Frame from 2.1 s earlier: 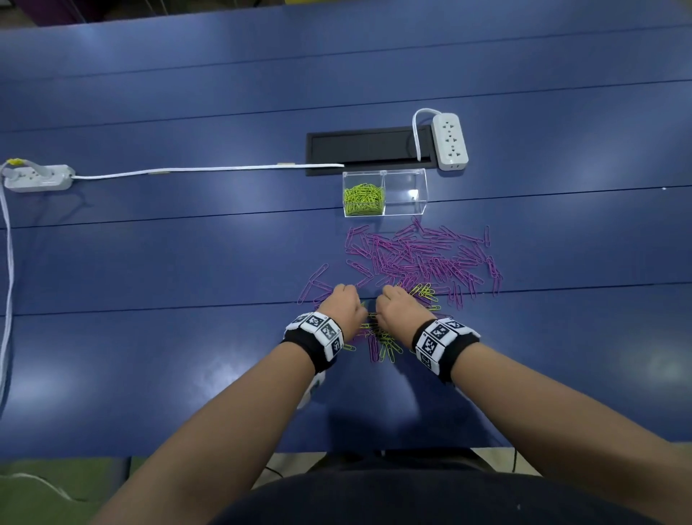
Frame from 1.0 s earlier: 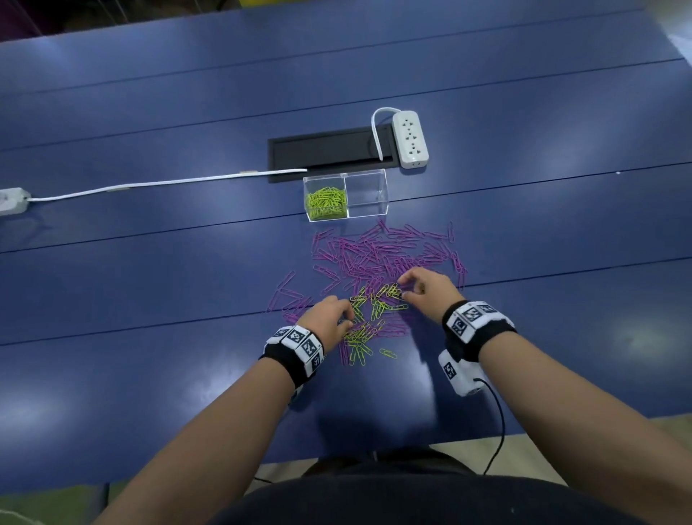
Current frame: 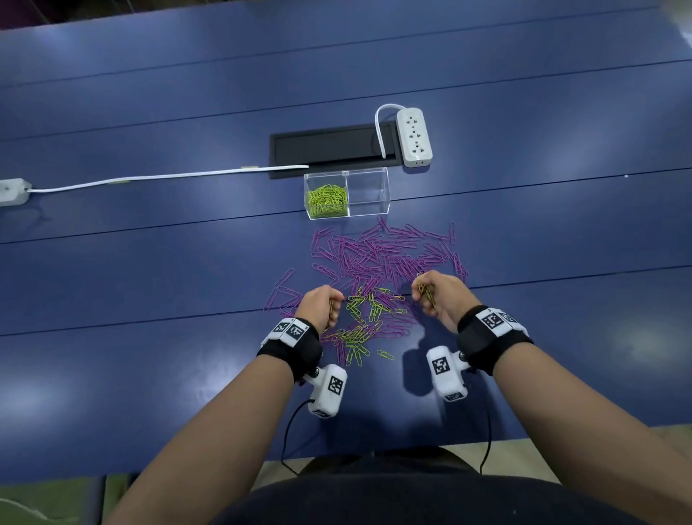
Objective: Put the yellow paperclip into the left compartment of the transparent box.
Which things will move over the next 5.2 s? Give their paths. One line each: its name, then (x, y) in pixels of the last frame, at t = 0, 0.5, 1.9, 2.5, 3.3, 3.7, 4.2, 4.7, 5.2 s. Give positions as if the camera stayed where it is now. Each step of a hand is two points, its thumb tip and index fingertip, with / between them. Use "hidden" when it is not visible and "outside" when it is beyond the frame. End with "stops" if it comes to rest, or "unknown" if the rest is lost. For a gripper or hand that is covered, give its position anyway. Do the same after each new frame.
bunch of yellow paperclips: (426, 292) hidden (396, 268) (368, 297) (361, 292) hidden hidden hidden hidden
left hand: (335, 297)/(341, 299) (357, 301)/(349, 295) (320, 272)/(320, 279) (330, 285)/(331, 291) (320, 291)/(323, 297) (324, 308)/(332, 304) (325, 303)/(322, 303) (332, 284)/(332, 276) (342, 281)/(337, 274)
right hand: (419, 279)/(416, 286) (379, 282)/(374, 281) (404, 270)/(409, 278) (356, 282)/(352, 289) (353, 293)/(353, 296) (380, 270)/(374, 262) (380, 277)/(383, 274) (368, 281)/(368, 274) (368, 274)/(374, 277)

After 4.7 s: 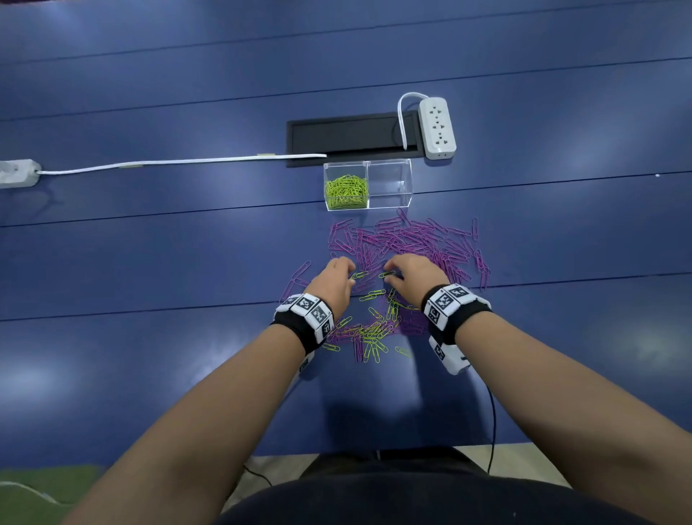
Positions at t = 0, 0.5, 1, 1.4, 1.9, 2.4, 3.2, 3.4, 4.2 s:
left hand: (350, 278)/(350, 270) (359, 275)/(355, 268) (354, 281)/(355, 273) (350, 264)/(355, 260) (343, 183)/(350, 180) (373, 286)/(377, 283) (367, 284)/(371, 285) (356, 282)/(370, 281) (362, 297)/(360, 297)
right hand: (387, 275)/(387, 268) (388, 268)/(395, 272) (349, 174)/(348, 180) (358, 175)/(339, 174) (423, 264)/(411, 267) (418, 293)/(419, 291) (429, 293)/(429, 299) (423, 306)/(420, 302) (402, 289)/(405, 294)

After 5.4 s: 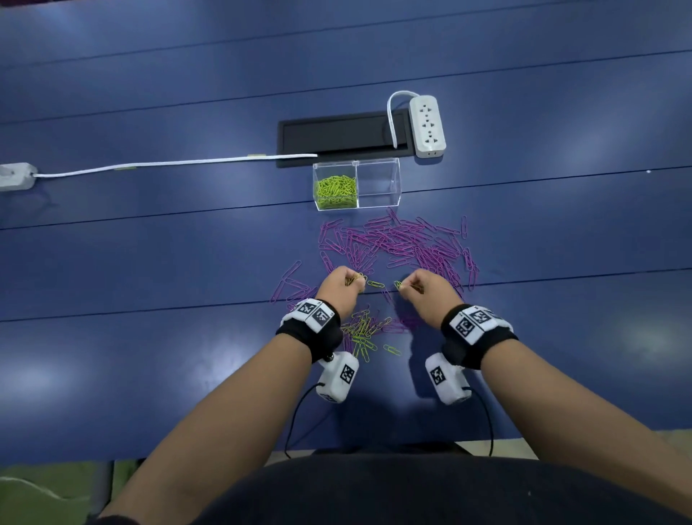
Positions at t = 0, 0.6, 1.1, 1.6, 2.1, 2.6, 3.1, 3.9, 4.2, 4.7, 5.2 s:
bunch of yellow paperclips: (399, 286) hidden hidden (400, 251) (331, 180) hidden hidden hidden hidden hidden hidden
left hand: (360, 279)/(361, 284) (374, 271)/(368, 278) (376, 286)/(372, 280) (371, 286)/(366, 280) (319, 201)/(314, 206) (331, 179)/(337, 174) (321, 298)/(320, 296) (301, 297)/(303, 297) (307, 297)/(306, 290) (321, 304)/(316, 298) (317, 308)/(319, 298)
right hand: (404, 287)/(405, 289) (393, 329)/(404, 332) (394, 346)/(396, 346) (395, 260)/(391, 258) (340, 175)/(328, 180) (373, 227)/(360, 229) (368, 310)/(370, 311) (361, 309)/(364, 305) (384, 295)/(371, 298) (366, 321)/(366, 316) (378, 315)/(382, 314)

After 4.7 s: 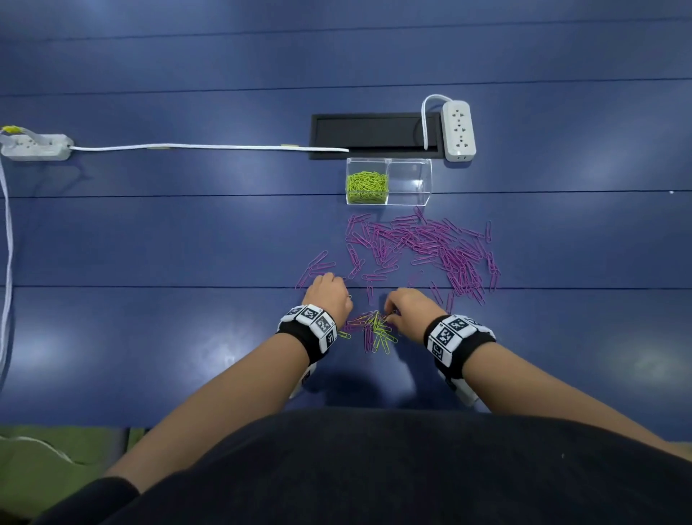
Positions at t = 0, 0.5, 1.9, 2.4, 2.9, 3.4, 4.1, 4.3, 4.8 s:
bunch of yellow paperclips: hidden hidden (391, 288) (394, 291) (398, 294) (399, 296) (401, 298) (401, 298) hidden
left hand: (345, 294)/(340, 288) (341, 298)/(342, 289) (330, 294)/(330, 296) (330, 296)/(326, 294) (327, 299)/(323, 301) (315, 299)/(319, 293) (337, 319)/(328, 321) (336, 319)/(331, 320) (327, 315)/(323, 319)
right hand: (389, 314)/(388, 309) (401, 309)/(405, 308) (394, 291)/(398, 294) (386, 311)/(382, 304) (406, 292)/(397, 293) (383, 316)/(373, 311) (387, 313)/(383, 312) (396, 299)/(388, 296) (386, 298)/(386, 303)

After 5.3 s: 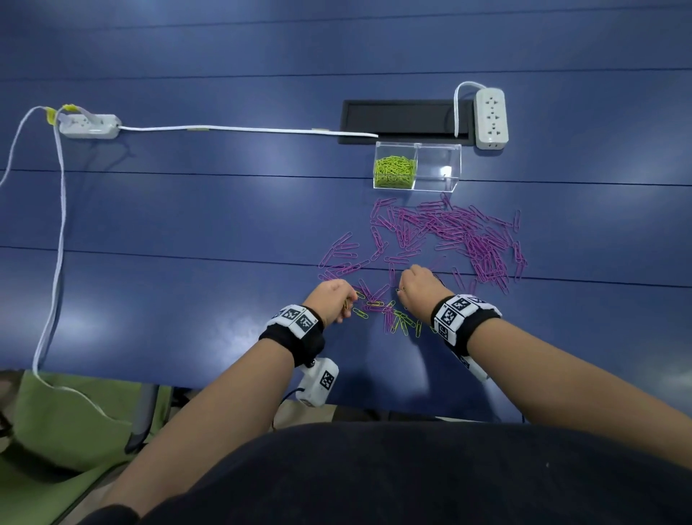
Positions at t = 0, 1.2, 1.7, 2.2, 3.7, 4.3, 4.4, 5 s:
bunch of yellow paperclips: hidden (403, 308) (414, 285) (412, 154) hidden hidden hidden hidden
left hand: (350, 295)/(354, 300) (365, 274)/(361, 280) (391, 165)/(393, 165) (364, 163)/(374, 161) (351, 295)/(352, 292) (325, 270)/(332, 259) (318, 272)/(331, 265) (346, 310)/(341, 308)
right hand: (402, 287)/(405, 282) (405, 310)/(410, 308) (412, 288)/(414, 291) (411, 165)/(413, 167) (380, 298)/(380, 297) (389, 284)/(385, 278) (389, 287)/(385, 277) (400, 278)/(396, 277)

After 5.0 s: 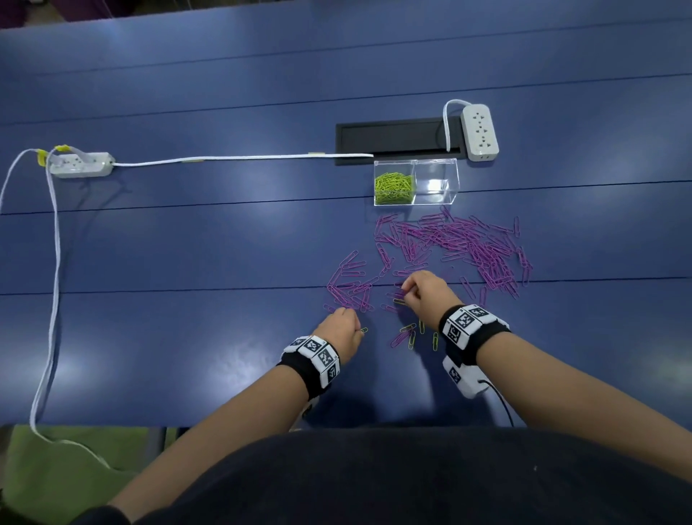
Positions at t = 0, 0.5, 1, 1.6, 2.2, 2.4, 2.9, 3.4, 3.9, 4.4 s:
yellow paperclip: hidden hidden hidden hidden (433, 308) (433, 308) (430, 308) (447, 298) hidden hidden
left hand: (359, 329)/(354, 328) (370, 304)/(377, 296) (406, 301)/(404, 297) (398, 296)/(397, 297) (399, 332)/(390, 329) (383, 336)/(380, 329) (399, 321)/(395, 320) (401, 310)/(403, 310) (408, 315)/(415, 321) (411, 332)/(402, 333)
right hand: (411, 292)/(407, 291) (431, 306)/(427, 306) (424, 323)/(424, 331) (418, 324)/(427, 327) (448, 310)/(445, 310) (461, 310)/(454, 309) (437, 308)/(435, 306) (452, 300)/(449, 293) (455, 333)/(463, 336) (450, 334)/(449, 329)

